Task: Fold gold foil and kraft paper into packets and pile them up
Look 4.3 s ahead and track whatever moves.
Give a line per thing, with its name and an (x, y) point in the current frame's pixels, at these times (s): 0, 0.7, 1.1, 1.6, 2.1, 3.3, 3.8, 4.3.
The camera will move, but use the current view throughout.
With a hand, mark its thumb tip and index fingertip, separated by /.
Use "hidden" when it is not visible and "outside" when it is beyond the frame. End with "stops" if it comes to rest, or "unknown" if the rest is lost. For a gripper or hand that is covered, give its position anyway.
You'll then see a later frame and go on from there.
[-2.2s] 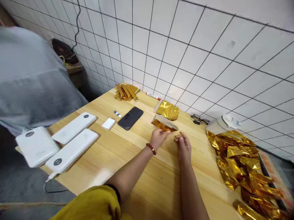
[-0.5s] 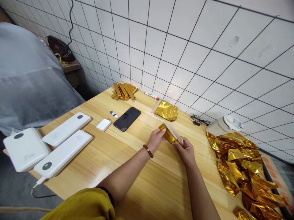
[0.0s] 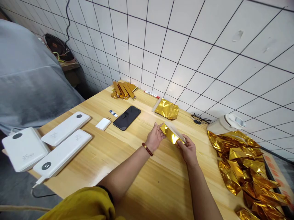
left hand: (158, 122)/(167, 124) (167, 128)/(167, 128) (170, 131)/(169, 128) (172, 133)/(170, 128) (166, 138)/(166, 129) unknown
right hand: (177, 141)/(178, 135) (178, 141)/(180, 134) (179, 141)/(180, 133) (174, 144)/(173, 139) (175, 142)/(174, 142) (176, 141)/(175, 139) (175, 141)/(175, 139) unknown

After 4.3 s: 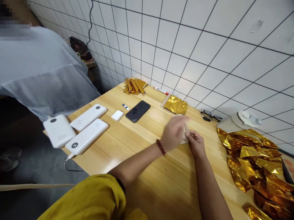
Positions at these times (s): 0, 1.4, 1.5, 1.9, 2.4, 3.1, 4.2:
left hand: (184, 128)/(182, 121) (170, 118)/(174, 119) (169, 118)/(174, 118) (168, 119)/(173, 117) (168, 119)/(172, 118) (174, 120)/(176, 119) (175, 121)/(177, 121)

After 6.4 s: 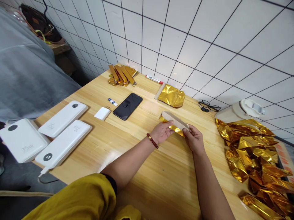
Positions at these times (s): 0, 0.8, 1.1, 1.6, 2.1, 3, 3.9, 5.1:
gold foil and kraft paper piece: (174, 124) (172, 121) (172, 120) (173, 122) (175, 121) (174, 125) (187, 127) (176, 122)
left hand: (174, 121)/(175, 116) (172, 124)/(174, 116) (172, 119)/(173, 115) (176, 122)/(174, 116) (177, 122)/(175, 115) (180, 125)/(180, 122) (180, 128)/(178, 123) (176, 121)/(176, 118)
right hand: (184, 129)/(183, 125) (182, 132)/(186, 120) (181, 134)/(186, 120) (186, 131)/(184, 123) (184, 130)/(183, 123) (181, 132)/(181, 129) (196, 129)/(199, 125) (184, 129)/(183, 123)

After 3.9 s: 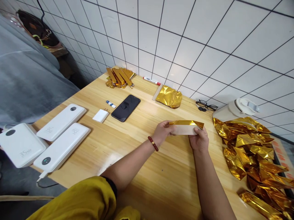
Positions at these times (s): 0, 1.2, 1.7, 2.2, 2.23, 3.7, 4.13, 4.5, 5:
gold foil and kraft paper piece: (185, 127) (174, 123) (168, 120) (171, 122) stops
left hand: (178, 128)/(176, 124) (173, 121)/(174, 118) (171, 119)/(172, 118) (174, 122)/(175, 121) (174, 121)/(175, 121) (171, 124)/(175, 121) (172, 123)/(174, 121) (175, 122)/(174, 119) (173, 124)/(176, 120)
right hand: (194, 128)/(196, 124) (182, 129)/(181, 123) (183, 129)/(180, 127) (180, 133)/(183, 123) (180, 134)/(184, 122) (185, 128)/(182, 122) (185, 127)/(182, 123) (190, 133)/(182, 125) (180, 130)/(182, 122)

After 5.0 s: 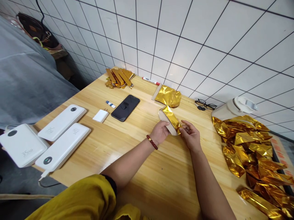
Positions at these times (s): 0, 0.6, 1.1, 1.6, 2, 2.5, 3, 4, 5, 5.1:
gold foil and kraft paper piece: (170, 120) (169, 121) (180, 119) (188, 127) (187, 127) (190, 128) (191, 129) (177, 123) (184, 118) (184, 117)
left hand: (172, 123)/(175, 119) (173, 121)/(175, 119) (183, 132)/(181, 129) (179, 125)/(175, 126) (179, 125)/(177, 131) (179, 126)/(177, 132) (180, 127)/(179, 129) (173, 120)/(173, 119) unknown
right hand: (179, 129)/(181, 121) (180, 129)/(180, 122) (181, 128)/(184, 129) (181, 131)/(183, 130) (181, 130)/(182, 131) (179, 132)/(180, 130) (179, 132)/(181, 131) (182, 128)/(185, 127) (190, 124)/(192, 123) (189, 124)/(192, 123)

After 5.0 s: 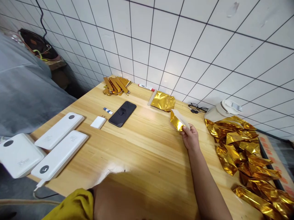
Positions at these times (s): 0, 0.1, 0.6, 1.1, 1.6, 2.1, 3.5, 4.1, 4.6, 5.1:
right hand: (184, 127)/(186, 126) (183, 127)/(186, 126) (182, 127)/(184, 126) (183, 126)/(185, 126) (179, 127)/(182, 127) (185, 127)/(185, 125) (182, 129)/(180, 135) (180, 129)/(179, 132) (176, 131)/(177, 134) (176, 132)/(176, 130)

